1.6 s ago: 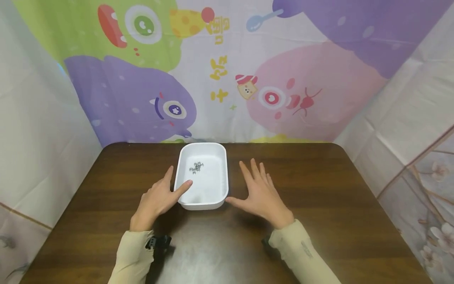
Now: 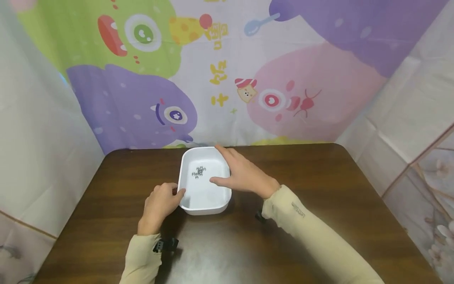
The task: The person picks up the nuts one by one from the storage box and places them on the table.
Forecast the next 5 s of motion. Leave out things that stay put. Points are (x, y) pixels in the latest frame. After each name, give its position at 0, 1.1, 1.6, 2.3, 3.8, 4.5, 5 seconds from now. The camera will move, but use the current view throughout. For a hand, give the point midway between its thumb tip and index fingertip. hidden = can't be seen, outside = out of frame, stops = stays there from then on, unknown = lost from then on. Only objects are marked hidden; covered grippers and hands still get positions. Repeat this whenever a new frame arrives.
right hand: (212, 161) (206, 157) (205, 158) (202, 155) (196, 156) (201, 165) (201, 169)

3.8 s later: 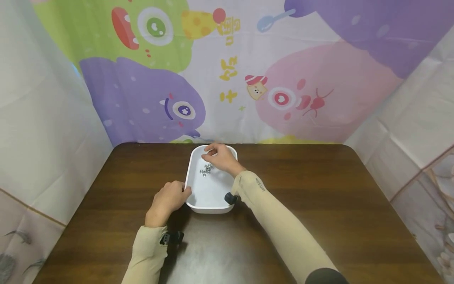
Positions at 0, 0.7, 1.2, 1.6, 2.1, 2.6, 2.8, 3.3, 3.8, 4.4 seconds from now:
small metal hex nut: hidden hidden hidden hidden hidden hidden hidden hidden (207, 160) (227, 152)
right hand: (203, 153) (208, 162) (208, 165) (206, 168) (207, 168) (208, 170) (207, 171) (209, 170) (207, 162) (225, 153)

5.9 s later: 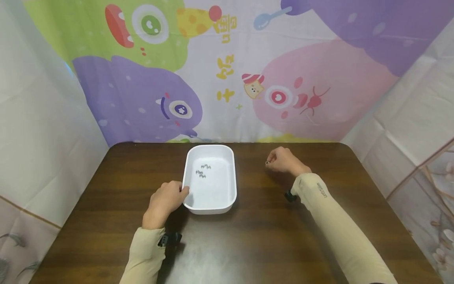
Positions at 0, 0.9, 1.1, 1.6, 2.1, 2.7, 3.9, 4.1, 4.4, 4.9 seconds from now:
right hand: (263, 163) (267, 169) (267, 169) (267, 168) (266, 161) (258, 153) (232, 143) (226, 141) (218, 142) (211, 149)

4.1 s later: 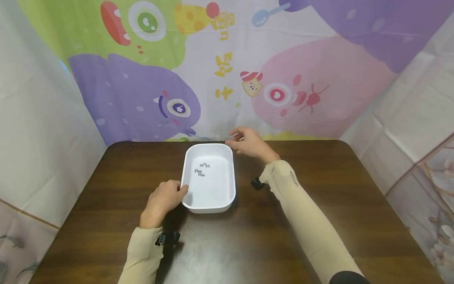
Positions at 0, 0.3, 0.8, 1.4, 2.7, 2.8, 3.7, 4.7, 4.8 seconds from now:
small metal hex nut: (208, 166) (208, 166) (208, 166) (208, 166) (208, 166) (208, 166) (207, 166) (217, 151) (220, 151)
right hand: (225, 139) (217, 140) (210, 147) (207, 154) (207, 165) (207, 165) (208, 165) (217, 150) (218, 150)

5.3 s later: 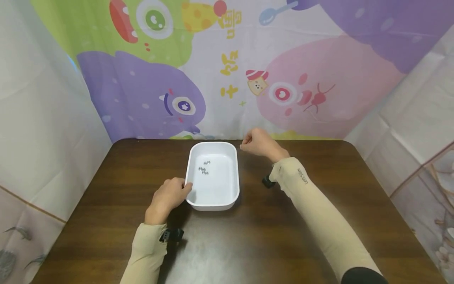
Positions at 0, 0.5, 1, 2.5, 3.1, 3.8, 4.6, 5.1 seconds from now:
small metal hex nut: (241, 148) (255, 147) (265, 150) (277, 164) stops
right hand: (241, 147) (254, 147) (262, 151) (274, 162) (275, 165) (275, 166) (272, 150) (258, 140)

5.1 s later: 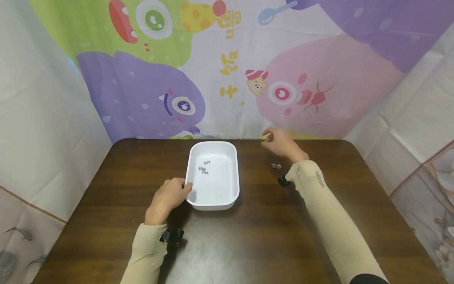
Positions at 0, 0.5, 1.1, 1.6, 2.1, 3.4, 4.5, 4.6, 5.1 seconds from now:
right hand: (258, 140) (246, 137) (233, 137) (223, 139) (213, 144) (202, 165) (202, 169) (202, 169) (204, 161)

